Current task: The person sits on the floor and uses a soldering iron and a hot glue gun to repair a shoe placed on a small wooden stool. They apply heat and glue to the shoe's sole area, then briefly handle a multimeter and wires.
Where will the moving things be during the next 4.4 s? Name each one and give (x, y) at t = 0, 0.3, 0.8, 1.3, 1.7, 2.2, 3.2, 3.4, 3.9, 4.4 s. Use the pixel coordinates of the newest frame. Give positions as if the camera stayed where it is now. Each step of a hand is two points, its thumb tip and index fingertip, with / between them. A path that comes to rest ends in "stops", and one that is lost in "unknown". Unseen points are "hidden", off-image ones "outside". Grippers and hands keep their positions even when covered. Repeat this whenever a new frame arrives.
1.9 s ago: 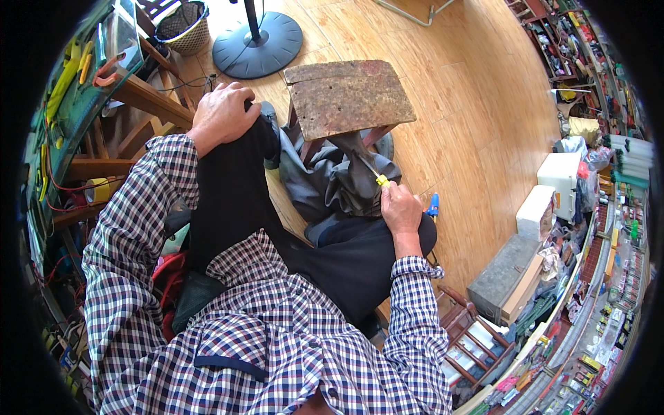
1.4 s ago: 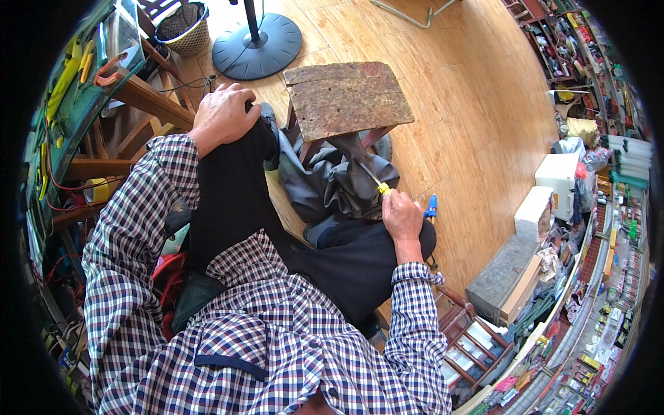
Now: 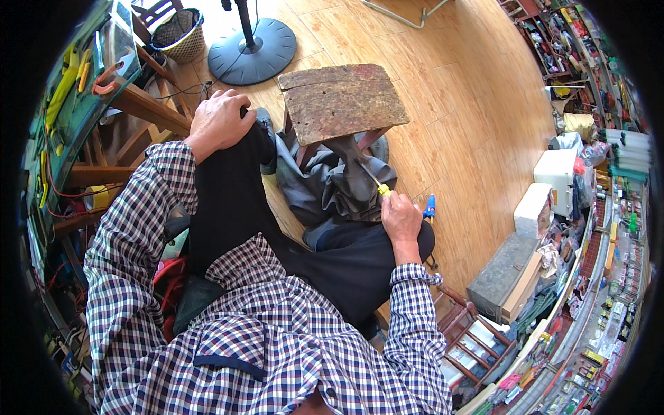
left hand: (252, 109)/(242, 105) (252, 108)/(242, 105) (251, 109)/(242, 105) (251, 109)/(242, 105) (251, 108)/(242, 106) (251, 108)/(242, 106) (251, 110)/(243, 105) (251, 110)/(242, 105) (263, 123)/(256, 112) (304, 118)/(288, 117)
right hand: (385, 197)/(392, 202) (387, 200)/(393, 205) (382, 198)/(389, 201) (384, 202)/(391, 206) (386, 200)/(392, 203) (379, 191)/(386, 195) (378, 195)/(384, 198) (379, 197)/(386, 201) (381, 196)/(387, 198) (388, 193)/(392, 185)

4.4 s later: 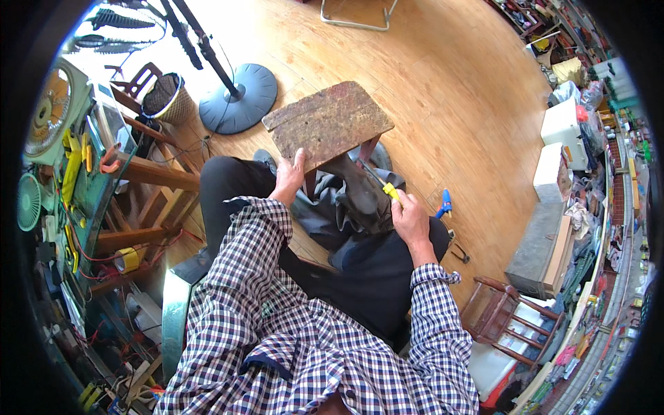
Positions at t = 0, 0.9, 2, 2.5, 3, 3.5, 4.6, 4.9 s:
right hand: (395, 201)/(397, 193) (394, 195)/(401, 204) (395, 195)/(401, 203) (392, 197)/(399, 205) stops

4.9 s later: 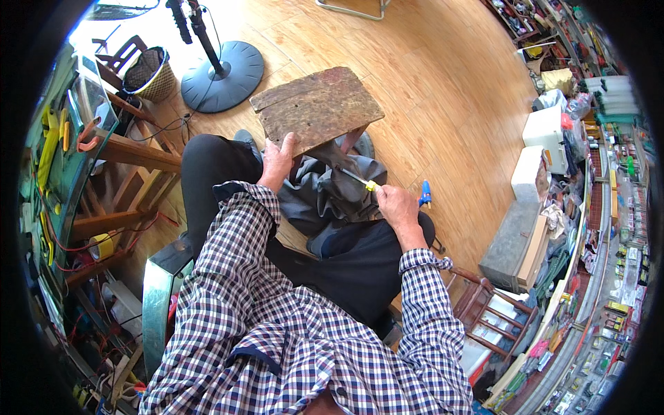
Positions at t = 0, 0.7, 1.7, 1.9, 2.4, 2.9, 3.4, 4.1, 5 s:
yellow and black soldering iron: (372, 187) (404, 174) (353, 185) (353, 192) (388, 185) (391, 177) (374, 171) stops
left hand: (293, 133)/(283, 134) (290, 132)/(277, 133) (365, 193)/(373, 191) (363, 197)/(371, 198) (355, 218)/(358, 211) (314, 246)/(313, 235) stops
right hand: (378, 189)/(384, 197) (411, 188)/(408, 179) (373, 225)/(381, 222) (353, 228)/(358, 207) (400, 200)/(396, 188) (407, 178)/(402, 181) (384, 171)/(381, 173) stops

